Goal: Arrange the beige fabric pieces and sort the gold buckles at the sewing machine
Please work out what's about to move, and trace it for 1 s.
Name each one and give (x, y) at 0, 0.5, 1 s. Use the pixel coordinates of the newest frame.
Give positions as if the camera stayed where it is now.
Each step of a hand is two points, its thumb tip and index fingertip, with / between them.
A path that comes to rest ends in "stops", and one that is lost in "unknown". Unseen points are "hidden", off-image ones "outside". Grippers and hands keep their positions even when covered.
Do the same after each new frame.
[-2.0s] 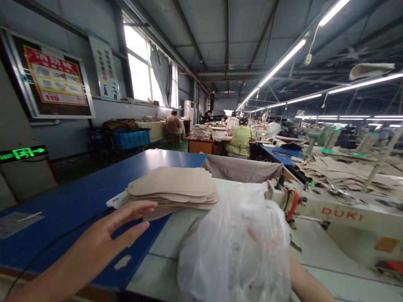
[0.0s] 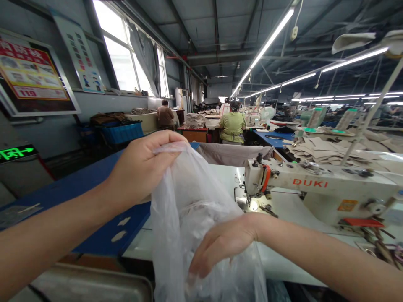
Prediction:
translucent plastic bag of beige fabric strips: (198, 231) (201, 226) (197, 194)
left hand: (184, 146)/(188, 152) (188, 132)/(191, 136) (170, 94)/(169, 93)

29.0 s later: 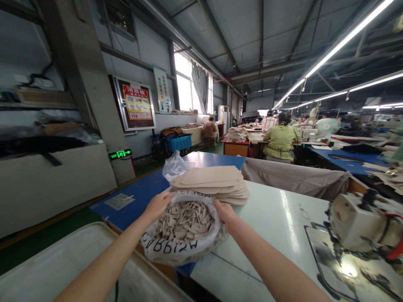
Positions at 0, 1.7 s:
translucent plastic bag of beige fabric strips: (183, 226) (184, 214)
right hand: (213, 200)/(211, 209) (234, 243)/(237, 230)

